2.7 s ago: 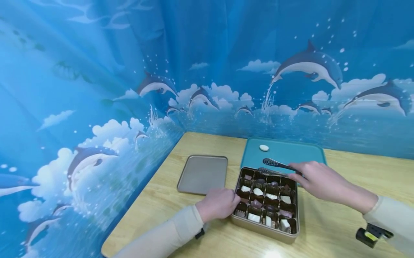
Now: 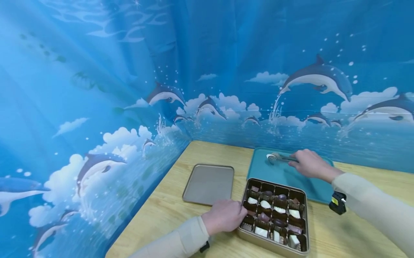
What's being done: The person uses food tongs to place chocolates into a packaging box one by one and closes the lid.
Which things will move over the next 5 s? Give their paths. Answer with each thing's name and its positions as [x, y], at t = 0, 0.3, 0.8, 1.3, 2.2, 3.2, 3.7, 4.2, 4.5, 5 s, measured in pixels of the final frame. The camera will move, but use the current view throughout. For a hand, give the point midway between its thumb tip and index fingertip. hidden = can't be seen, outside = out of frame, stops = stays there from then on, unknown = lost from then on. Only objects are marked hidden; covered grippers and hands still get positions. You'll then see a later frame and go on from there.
metal food tongs: [292, 160] [295, 165] [297, 183] [290, 215] [281, 220] [338, 195] [341, 194] [342, 195] [342, 195] [345, 196]
white oval chocolate: [270, 157] [270, 160] [266, 178] [256, 211] [247, 224] stops
left hand: [241, 215] [241, 215] [241, 213] [241, 212] [242, 211] [242, 212] [241, 212] [241, 212] [241, 212] [239, 207]
right hand: [288, 162] [291, 165] [293, 183] [286, 214] [272, 220] [332, 192] [338, 194] [340, 198] [343, 196] [339, 199]

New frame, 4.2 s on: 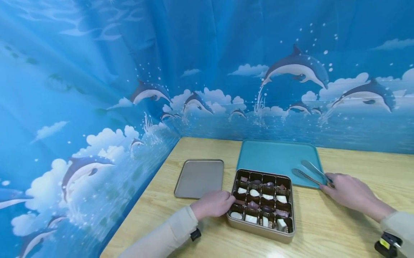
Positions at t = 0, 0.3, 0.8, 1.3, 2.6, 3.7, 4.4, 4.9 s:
square metal box lid: [200, 178] [200, 178] [200, 178] [200, 179] [201, 164] [237, 156] [260, 180] [263, 195]
left hand: [231, 203] [230, 203] [228, 198] [213, 198] [205, 164] [210, 139] [230, 154] [236, 170]
right hand: [322, 182] [325, 180] [321, 183] [315, 188] [315, 196] [279, 178] [291, 176] [291, 192]

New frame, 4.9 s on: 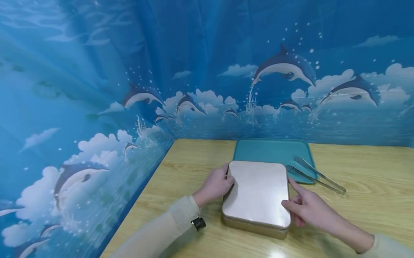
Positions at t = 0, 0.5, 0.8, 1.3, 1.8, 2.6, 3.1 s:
left hand: [230, 170] [231, 172] [231, 172] [231, 171] [233, 169] [233, 172] [230, 197]
right hand: [284, 189] [284, 196] [283, 194] [282, 188] [281, 181] [280, 178] [290, 222]

